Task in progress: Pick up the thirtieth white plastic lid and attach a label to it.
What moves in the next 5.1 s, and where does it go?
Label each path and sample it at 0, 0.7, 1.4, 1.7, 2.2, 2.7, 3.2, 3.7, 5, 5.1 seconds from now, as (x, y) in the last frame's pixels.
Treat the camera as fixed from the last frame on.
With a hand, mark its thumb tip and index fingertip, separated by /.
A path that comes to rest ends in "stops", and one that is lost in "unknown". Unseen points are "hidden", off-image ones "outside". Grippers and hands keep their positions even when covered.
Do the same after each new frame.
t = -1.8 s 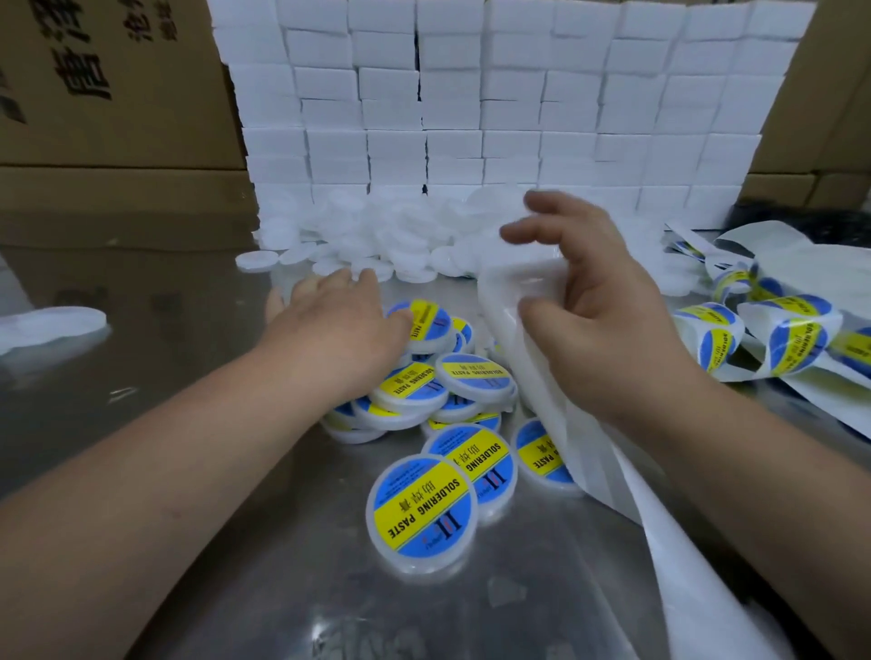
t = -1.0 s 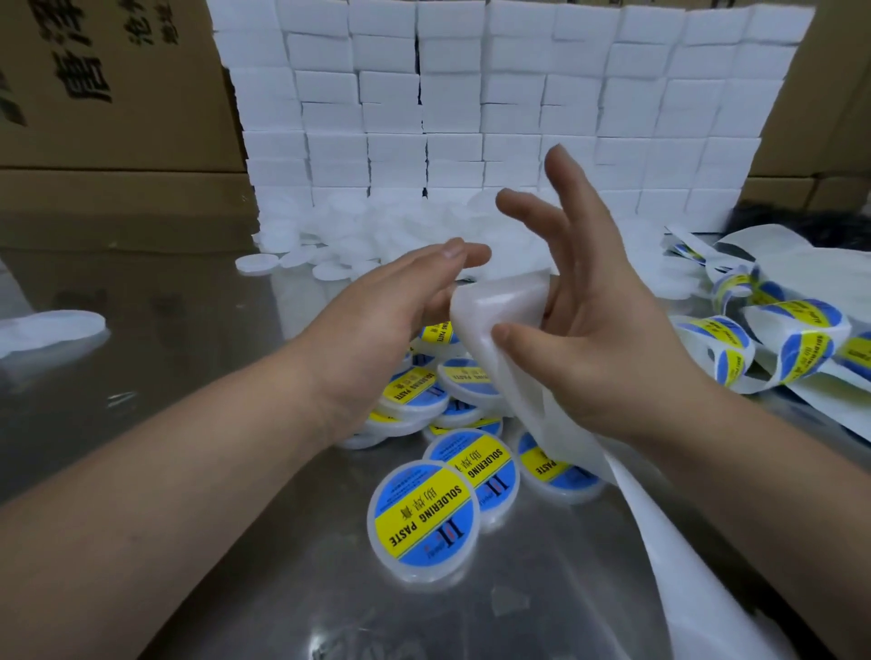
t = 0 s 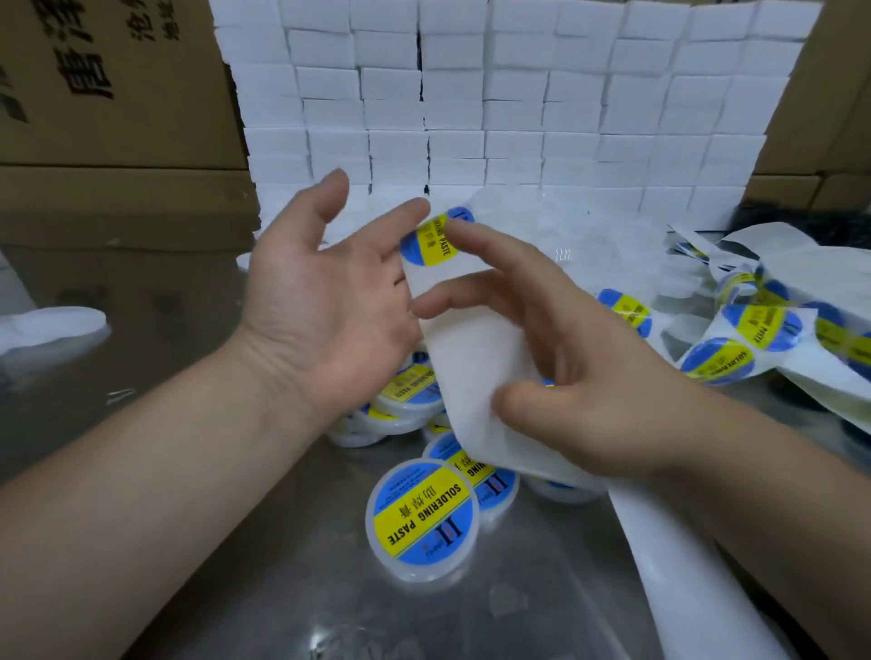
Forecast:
white backing strip with round labels: (483, 367) (509, 399) (555, 367) (554, 360) (550, 361) (532, 372) (522, 385) (525, 396) (531, 405) (535, 391)
white plastic lid: hidden hidden hidden hidden hidden (453, 203) (442, 303) (433, 311) (363, 254) (373, 257)
round blue and yellow label: (435, 238) (481, 282) (562, 254) (564, 249) (557, 253) (519, 253) (483, 289) (489, 296) (442, 250) (458, 262)
left hand: (355, 177)/(452, 202) (399, 212)/(481, 217) (460, 279)/(480, 264) (511, 298)/(501, 294) (483, 245)/(469, 248) (479, 190)/(494, 196) (495, 308)/(486, 280) (502, 318)/(488, 304) (403, 218)/(399, 238) (430, 227)/(409, 233)
right hand: (496, 389)/(427, 228) (482, 313)/(461, 300) (573, 286)/(551, 260) (565, 276)/(545, 264) (570, 291)/(544, 269) (527, 306)/(496, 249) (498, 309)/(475, 319) (514, 321)/(483, 329) (529, 311)/(494, 321) (518, 290)/(497, 314)

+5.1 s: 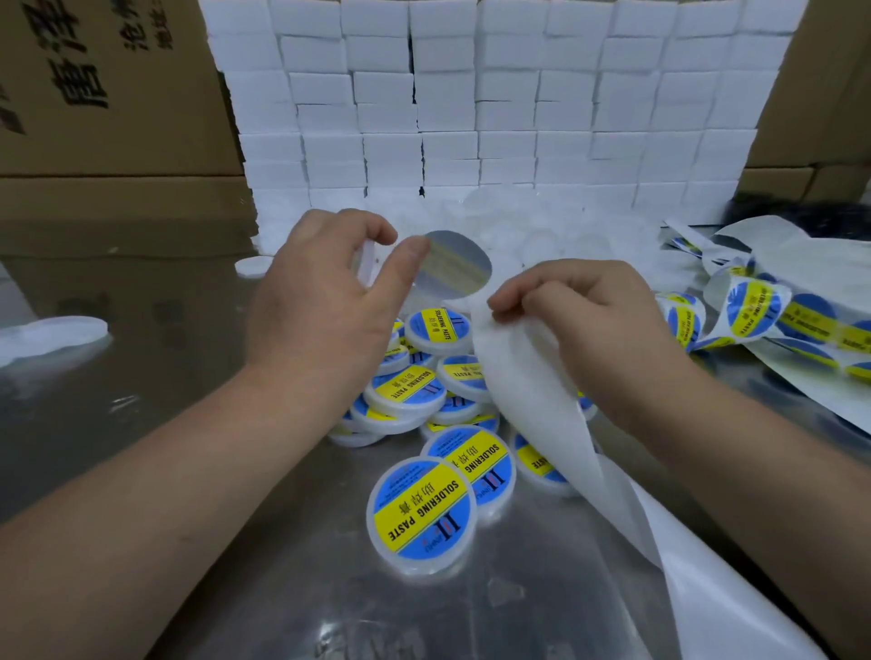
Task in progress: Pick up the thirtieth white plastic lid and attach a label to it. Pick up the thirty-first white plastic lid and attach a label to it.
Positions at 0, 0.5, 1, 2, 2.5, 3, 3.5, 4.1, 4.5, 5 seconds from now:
white backing strip with round labels: (528, 388) (544, 382) (538, 417) (547, 427) (544, 427) (542, 429) (534, 432) (534, 406) (548, 403) (515, 368)
white plastic lid: (367, 261) (384, 270) (413, 289) (429, 296) (428, 297) (424, 290) (458, 311) (447, 286) (416, 331) (418, 333)
round blue and yellow label: (450, 264) (481, 266) (447, 300) (433, 298) (432, 298) (427, 291) (458, 311) (449, 286) (417, 328) (418, 330)
left hand: (422, 231)/(403, 238) (460, 284)/(418, 236) (412, 213)/(440, 201) (463, 284)/(472, 226) (467, 282)/(472, 228) (452, 259)/(455, 209) (473, 264)/(489, 267) (439, 263)/(451, 248) (398, 276)/(377, 260) (439, 232)/(481, 233)
right hand: (510, 290)/(489, 314) (502, 267)/(503, 294) (470, 297)/(467, 320) (465, 316)/(449, 321) (464, 317)/(447, 317) (469, 307)/(452, 318) (464, 306)/(480, 331) (505, 260)/(495, 318) (497, 297)/(477, 279) (507, 321)/(488, 280)

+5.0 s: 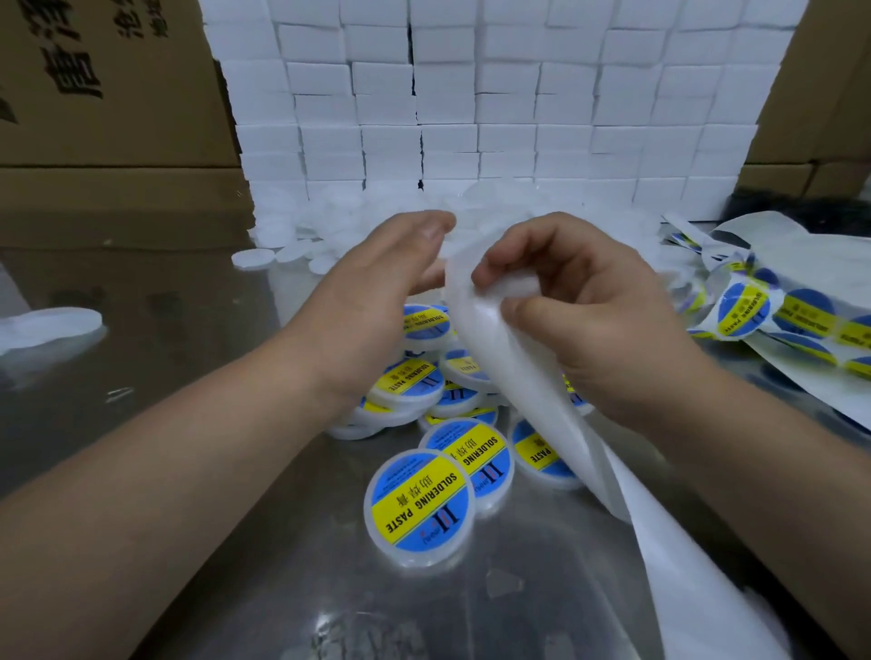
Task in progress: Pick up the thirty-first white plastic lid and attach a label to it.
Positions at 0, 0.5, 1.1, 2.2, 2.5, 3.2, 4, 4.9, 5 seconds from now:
white backing strip with round labels: (514, 361) (460, 341) (562, 349) (560, 349) (550, 358) (548, 361) (540, 373) stops
white plastic lid: hidden hidden hidden (446, 227) (403, 247) (400, 258) (440, 296) (371, 249) (381, 255)
round blue and yellow label: hidden (464, 214) (526, 218) (543, 221) (523, 231) (507, 238) (483, 279) (451, 234) (473, 251)
left hand: (439, 223)/(481, 224) (398, 198)/(461, 205) (395, 192)/(451, 216) (423, 198)/(435, 202) (400, 265)/(413, 238) (419, 240)/(402, 183) (491, 298)/(482, 273) (422, 214)/(407, 228) (448, 229)/(420, 226)
right hand: (507, 313)/(488, 271) (545, 212)/(539, 260) (535, 282)/(499, 233) (547, 280)/(516, 232) (533, 288)/(498, 245) (522, 287)/(511, 276) (480, 303)/(457, 313) (546, 288)/(499, 288) (527, 283)/(499, 295)

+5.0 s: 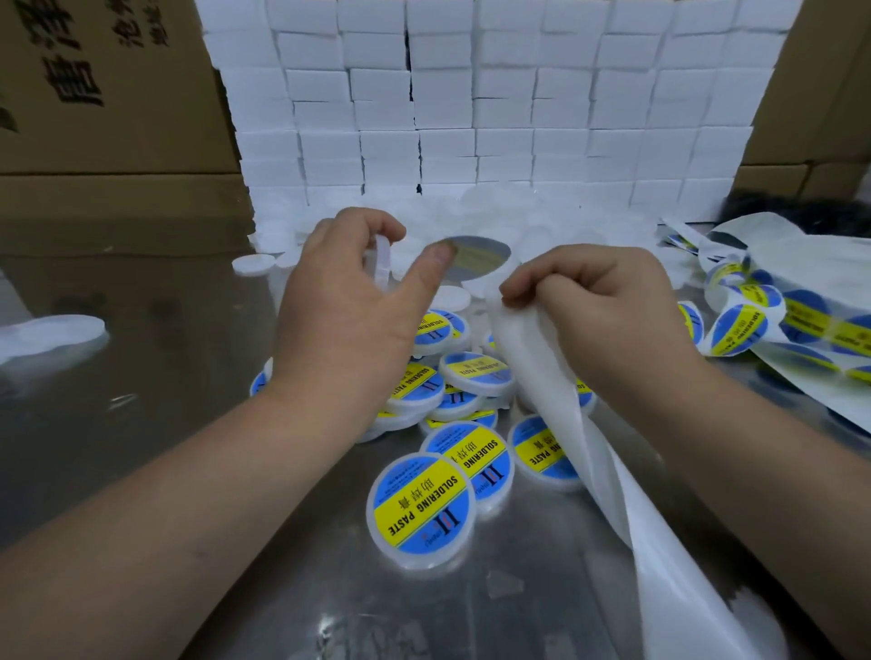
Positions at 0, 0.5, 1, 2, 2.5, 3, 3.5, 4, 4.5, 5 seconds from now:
white backing strip with round labels: (542, 374) (549, 367) (550, 374) (542, 403) (541, 403) (543, 403) (546, 403) (548, 403) (546, 403) (542, 416)
white plastic lid: (381, 261) (393, 268) (405, 269) (431, 301) (437, 302) (439, 302) (441, 302) (444, 306) (445, 297) (455, 308)
round blue and yellow label: (471, 257) (486, 254) (499, 244) (440, 303) (441, 306) (442, 306) (445, 304) (448, 306) (448, 300) (457, 308)
left hand: (446, 235)/(419, 233) (474, 273)/(425, 233) (394, 208)/(428, 193) (428, 249)/(468, 247) (475, 293)/(480, 250) (467, 291)/(480, 249) (467, 294)/(484, 251) (473, 293)/(491, 257) (476, 284)/(478, 233) (449, 244)/(482, 270)
right hand: (525, 287)/(497, 300) (505, 255)/(505, 273) (517, 246)/(516, 266) (463, 292)/(473, 325) (465, 291)/(464, 322) (467, 290)/(469, 316) (467, 287)/(470, 314) (468, 288)/(472, 319) (462, 288)/(483, 330) (482, 275)/(487, 331)

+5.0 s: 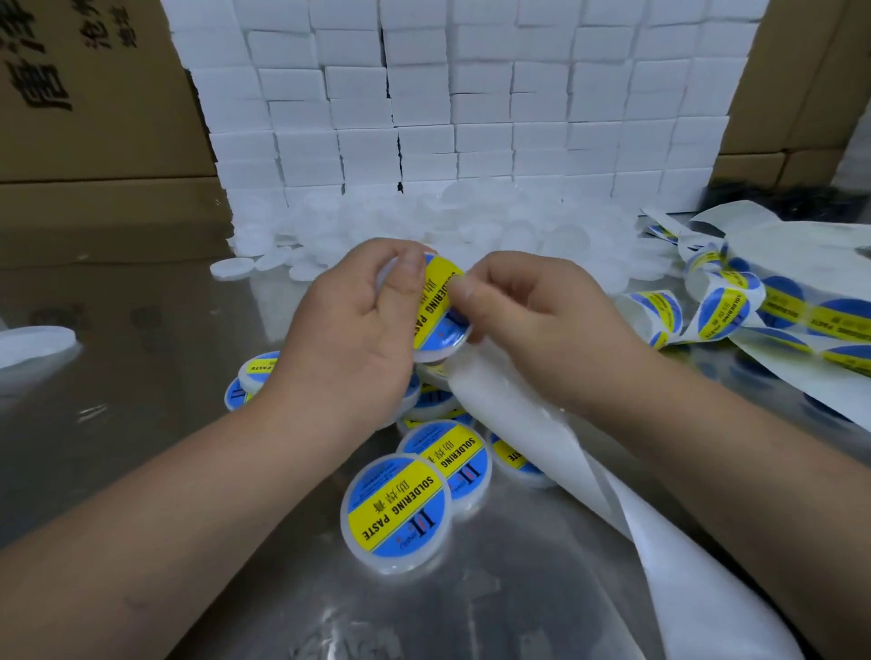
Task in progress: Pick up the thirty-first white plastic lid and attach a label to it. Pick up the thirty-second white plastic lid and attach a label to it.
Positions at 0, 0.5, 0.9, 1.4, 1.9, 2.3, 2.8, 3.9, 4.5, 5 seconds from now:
white backing strip with round labels: (517, 412) (527, 432) (525, 412) (512, 371) (478, 382) (470, 360) (477, 359) (526, 345) (530, 346) (508, 355)
white plastic lid: (426, 306) (455, 329) (424, 327) (420, 372) stops
round blue and yellow label: (429, 306) (456, 329) (426, 326) (420, 368) stops
white plastic lid: (425, 297) (425, 297) (425, 297) (425, 297) hidden hidden hidden (429, 297) (386, 151) (426, 270)
round blue and yellow label: hidden hidden hidden hidden hidden (393, 206) (441, 217) (518, 225) (510, 222) (471, 231)
left hand: (418, 241)/(452, 266) (456, 265)/(441, 307) (416, 262)/(392, 321) (386, 273)/(410, 240) (423, 253)/(459, 217) (379, 219)/(417, 195) (357, 209)/(458, 213) (442, 291)/(429, 296) (389, 175)/(394, 163) (463, 257)/(469, 215)
right hand: (451, 271)/(460, 328) (452, 254)/(454, 332) (480, 236)/(476, 336) (499, 292)/(465, 242) (468, 326)/(444, 257) (485, 321)/(464, 265) (445, 252)/(440, 236) (538, 259)/(508, 220) (528, 255)/(498, 211) (473, 256)/(463, 237)

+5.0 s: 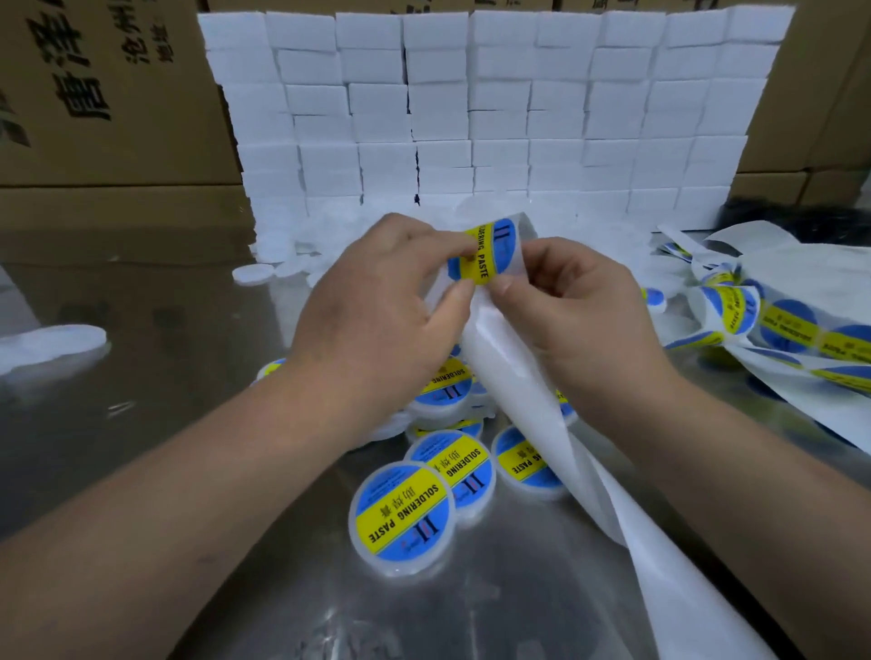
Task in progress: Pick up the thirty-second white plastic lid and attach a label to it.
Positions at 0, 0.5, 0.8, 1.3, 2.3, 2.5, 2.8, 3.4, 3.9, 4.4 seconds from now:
white backing strip with round labels: (514, 370) (505, 385) (503, 390) (498, 366) (548, 366) (525, 384) (503, 408) stops
white plastic lid: (438, 286) (410, 301) (420, 310) (314, 243) (339, 254) (363, 260) (381, 266) (417, 295) (427, 300) (433, 303)
round blue and yellow label: (482, 250) (448, 283) (449, 302) (377, 228) (509, 238) (460, 279) (426, 326) (428, 308) stops
left hand: (473, 275)/(481, 235) (456, 291)/(446, 271) (479, 306)/(456, 274) (350, 202)/(363, 238) (370, 254)/(372, 218) (362, 211)/(386, 190) (375, 221)/(391, 203) (440, 266)/(455, 247) (465, 294)/(468, 249) (463, 298)/(475, 257)
right hand: (484, 274)/(474, 256) (464, 306)/(449, 311) (463, 305)/(471, 289) (495, 293)/(499, 208) (526, 238)/(514, 263) (479, 277)/(475, 301) (444, 315)/(437, 338) (449, 299)/(443, 325) (449, 295)/(451, 330) (455, 292)/(471, 330)

